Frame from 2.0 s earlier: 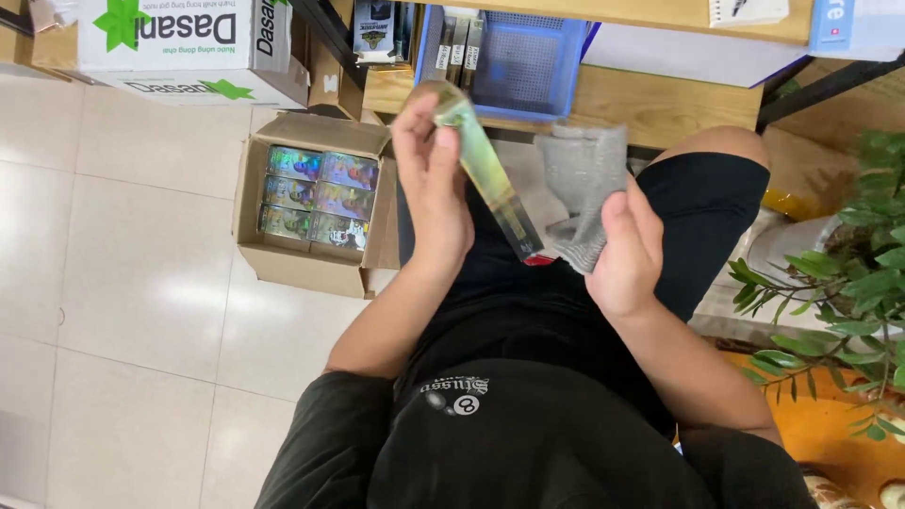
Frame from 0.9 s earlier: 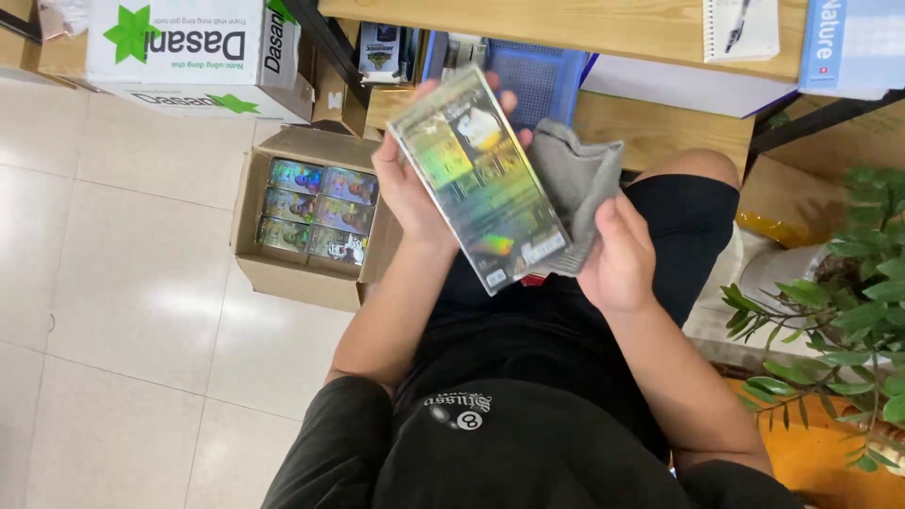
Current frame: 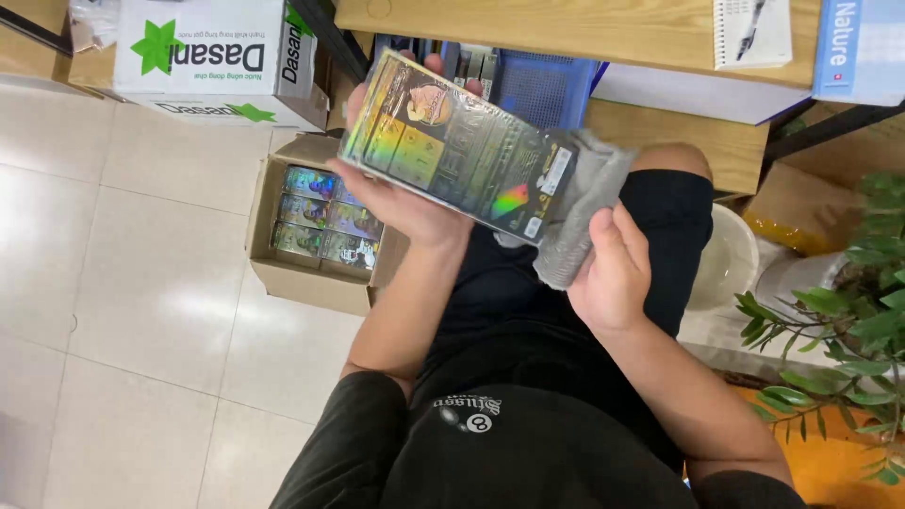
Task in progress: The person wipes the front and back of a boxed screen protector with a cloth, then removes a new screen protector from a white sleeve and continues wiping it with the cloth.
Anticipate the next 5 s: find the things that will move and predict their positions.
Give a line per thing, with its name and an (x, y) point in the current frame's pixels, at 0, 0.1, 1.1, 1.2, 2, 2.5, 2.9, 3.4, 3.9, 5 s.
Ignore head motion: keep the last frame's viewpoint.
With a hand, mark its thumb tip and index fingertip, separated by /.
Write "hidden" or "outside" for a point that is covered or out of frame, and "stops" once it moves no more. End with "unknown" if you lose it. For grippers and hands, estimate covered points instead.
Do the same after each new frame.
holographic green screen protector box: (458, 147) (468, 156) (413, 156) (409, 160) (516, 225) (524, 210) outside outside (586, 19) (601, 37)
gray cleaning cloth: (583, 209) (573, 209) (535, 236) (552, 220) (673, 9) (644, 3) outside stops
left hand: (336, 163)/(369, 94) (346, 208)/(365, 125) (349, 262)/(339, 164) (337, 256)/(335, 161) (462, 188)/(498, 175) (465, 163)/(503, 153) outside (623, 34)/outside (595, 67)/outside (598, 98)/outside
right hand: (603, 215)/(581, 178) (598, 208)/(576, 184) (577, 219)/(545, 212) (610, 197)/(568, 184) (686, 36)/(679, 25) (611, 62)/(623, 35) (615, 12)/outside (593, 43)/(601, 19) (623, 28)/outside (652, 44)/outside

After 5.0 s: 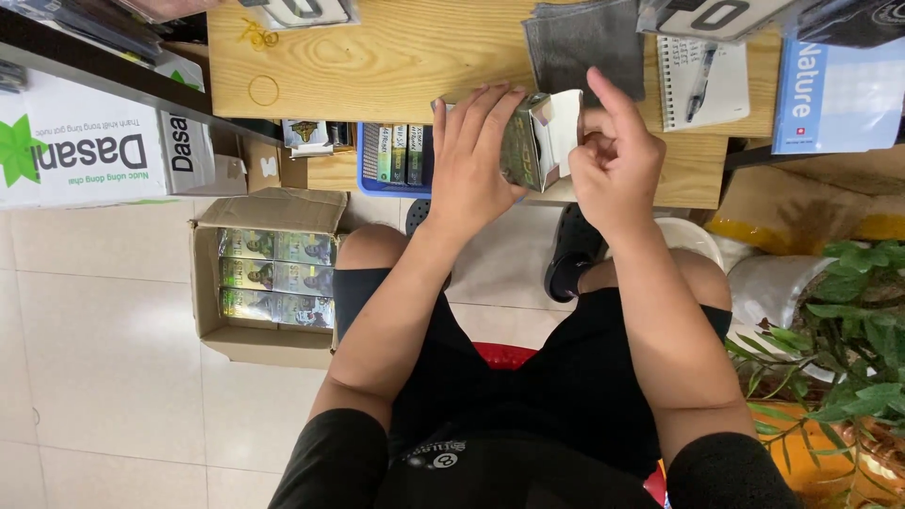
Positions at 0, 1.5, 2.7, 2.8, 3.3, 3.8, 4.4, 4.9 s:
holographic green screen protector box: (526, 139) (499, 143) (445, 93) (437, 93) (419, 118) (351, 86) (305, 82) (315, 76)
stack of white sleeved screen protectors: hidden (517, 152) hidden hidden (522, 125) (575, 88) (516, 126) (513, 96)
single white sleeve: hidden hidden hidden hidden (529, 127) (576, 88) (517, 128) hidden
left hand: (534, 190)/(517, 92) (525, 157)/(492, 120) (502, 110)/(538, 77) (509, 114)/(538, 78) (448, 118)/(510, 65) (376, 106)/(323, 91) (371, 21)/(316, 41) (524, 118)/(480, 46)
right hand: (586, 146)/(592, 76) (521, 208)/(517, 174) (553, 109)/(503, 102) (550, 110)/(492, 106) (526, 126)/(522, 102) (611, 94)/(616, 78) (557, 119)/(558, 105) (504, 105)/(523, 108)

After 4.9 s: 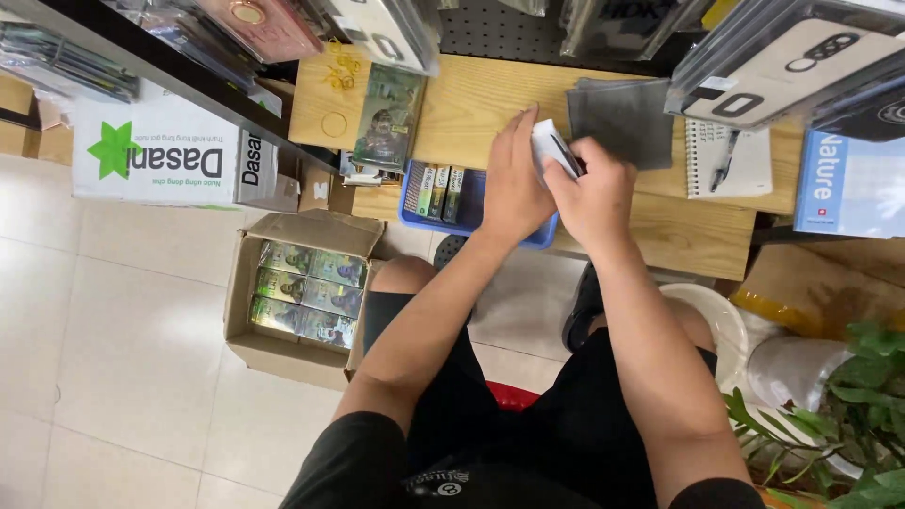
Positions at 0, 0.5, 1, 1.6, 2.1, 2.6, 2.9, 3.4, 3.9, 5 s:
stack of white sleeved screen protectors: (556, 151) (516, 121) (523, 122) (523, 121) (542, 148) (541, 152) (540, 156) (545, 154) (537, 149) (514, 144)
single white sleeve: hidden hidden hidden hidden (547, 156) (553, 161) (573, 161) (590, 158) (618, 147) (555, 156)
black glass screen protector with gorilla logo: hidden hidden hidden hidden (547, 151) (553, 157) (573, 157) (590, 154) (619, 143) (555, 153)
left hand: (563, 171)/(532, 107) (553, 138)/(499, 101) (565, 142)/(496, 98) (572, 143)/(507, 110) (536, 153)/(550, 150) (548, 172)/(556, 155) (539, 172)/(547, 151) (560, 169)/(566, 155) (538, 150)/(543, 142) (522, 139)/(522, 133)
right hand: (547, 157)/(564, 162) (554, 154)/(565, 134) (567, 168)/(568, 156) (556, 186)/(569, 154) (559, 178)/(550, 176) (552, 189)/(588, 183) (576, 180)/(596, 175) (595, 168)/(605, 175) (617, 155)/(621, 164) (565, 163)/(566, 183)

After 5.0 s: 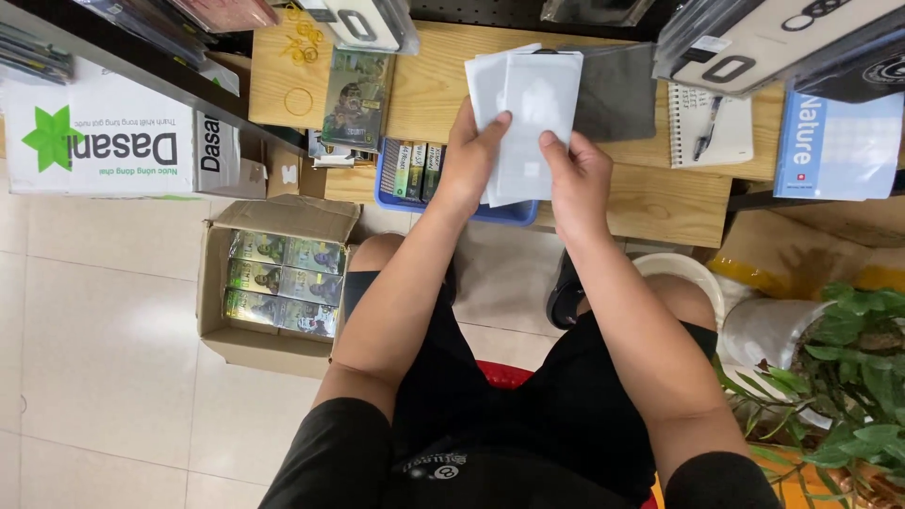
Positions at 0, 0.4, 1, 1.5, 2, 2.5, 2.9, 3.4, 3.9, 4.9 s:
stack of white sleeved screen protectors: (493, 116) (471, 115) (428, 88) (415, 91) stops
single white sleeve: (536, 127) (519, 139) (542, 135) (551, 125) (520, 135) (537, 143) (538, 145) (527, 146) (520, 138) (609, 294)
black glass screen protector with gorilla logo: (536, 124) (519, 136) (542, 132) (552, 122) (520, 130) (537, 137) (542, 119) (529, 116) (523, 87) (725, 150)
left hand: (501, 111)/(501, 104) (467, 105)/(446, 72) (471, 99)/(409, 46) (466, 74)/(432, 46) (493, 110)/(509, 107) (501, 90)/(565, 111) (500, 90)/(568, 109) (487, 89)/(568, 113) (479, 85)/(563, 106) (594, 236)/(659, 273)
right hand: (547, 135)/(549, 156) (527, 142)/(541, 162) (543, 145)/(541, 135) (553, 139)/(550, 122) (522, 173)/(519, 179) (524, 199)/(525, 211) (527, 202)/(530, 200) (526, 219)/(526, 212) (521, 217)/(523, 213) (841, 102)/(770, 43)

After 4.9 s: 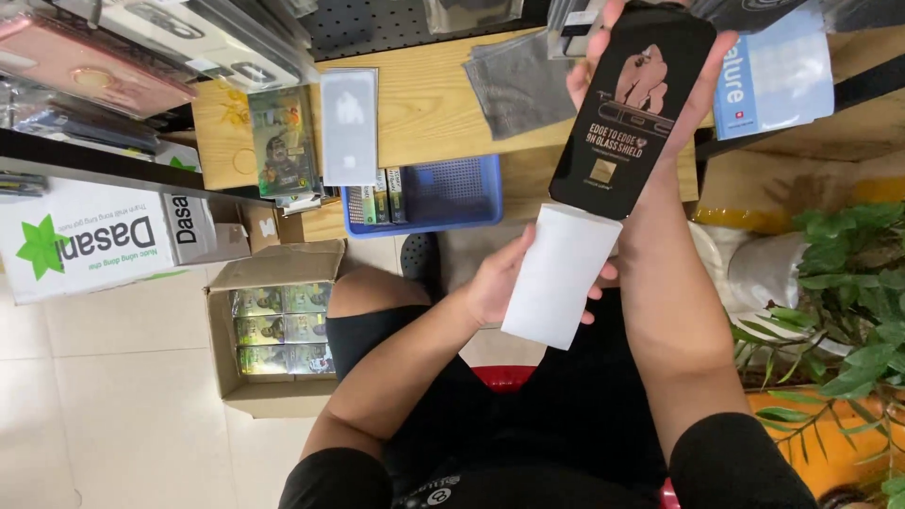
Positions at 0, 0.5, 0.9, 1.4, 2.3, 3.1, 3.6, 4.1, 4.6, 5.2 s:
single white sleeve: (560, 276) (517, 246) (493, 232) (484, 198) (487, 195) (476, 193) (477, 190) (442, 174) (455, 184) (450, 176)
black glass screen protector with gorilla logo: (632, 110) (523, 176) (493, 205) (493, 184) (492, 189) (483, 186) (484, 184) (446, 165) (461, 178) (456, 170)
left hand: (530, 223)/(605, 243) (471, 177)/(552, 175) (447, 171)/(530, 167) (442, 155)/(520, 146) (450, 159)/(526, 158) (432, 155)/(515, 154) (440, 150)/(513, 152) (395, 135)/(467, 141) (414, 144)/(485, 156) (409, 136)/(476, 141)
right hand: (726, 38)/(637, 0) (576, 99)/(522, 78) (531, 133)/(488, 121) (539, 104)/(527, 101) (546, 154)/(517, 117) (563, 97)/(577, 139) (513, 166)/(501, 97) (460, 251)/(432, 189) (492, 226)/(459, 153) (478, 216)/(453, 139)

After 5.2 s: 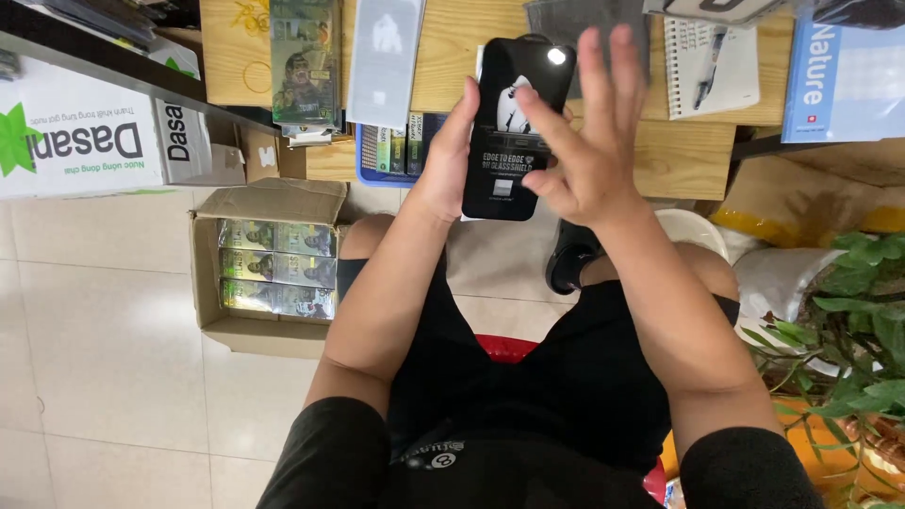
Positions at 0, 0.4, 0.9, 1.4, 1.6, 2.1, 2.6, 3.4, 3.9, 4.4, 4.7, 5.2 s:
single white sleeve: (508, 134) (457, 117) (477, 123) (516, 145) (528, 160) (528, 157) (529, 151) (512, 132) (486, 115) (458, 102) (440, 90) (435, 82)
black glass screen protector with gorilla logo: (516, 129) (459, 95) (481, 102) (524, 134) (540, 149) (535, 146) (538, 140) (520, 119) (493, 98) (463, 81) (436, 66) (430, 62)
left hand: (471, 78)/(545, 98) (398, 52)/(507, 61) (418, 54)/(519, 66) (493, 92)/(545, 115) (508, 104)/(568, 135) (509, 106)/(555, 102) (493, 98)/(565, 139) (470, 78)/(554, 98) (436, 60)/(516, 59) (403, 50)/(497, 54) (375, 38)/(460, 30) (366, 42)/outside
right hand: (533, 185)/(520, 90) (470, 260)/(436, 191) (474, 254)/(443, 188) (534, 199)/(498, 122) (581, 162)/(560, 73) (539, 194)/(505, 107) (585, 141)/(609, 36) (583, 135)/(587, 45) (562, 154)/(534, 83) (541, 167)/(508, 105) (531, 176)/(496, 119) (503, 194)/(483, 128)

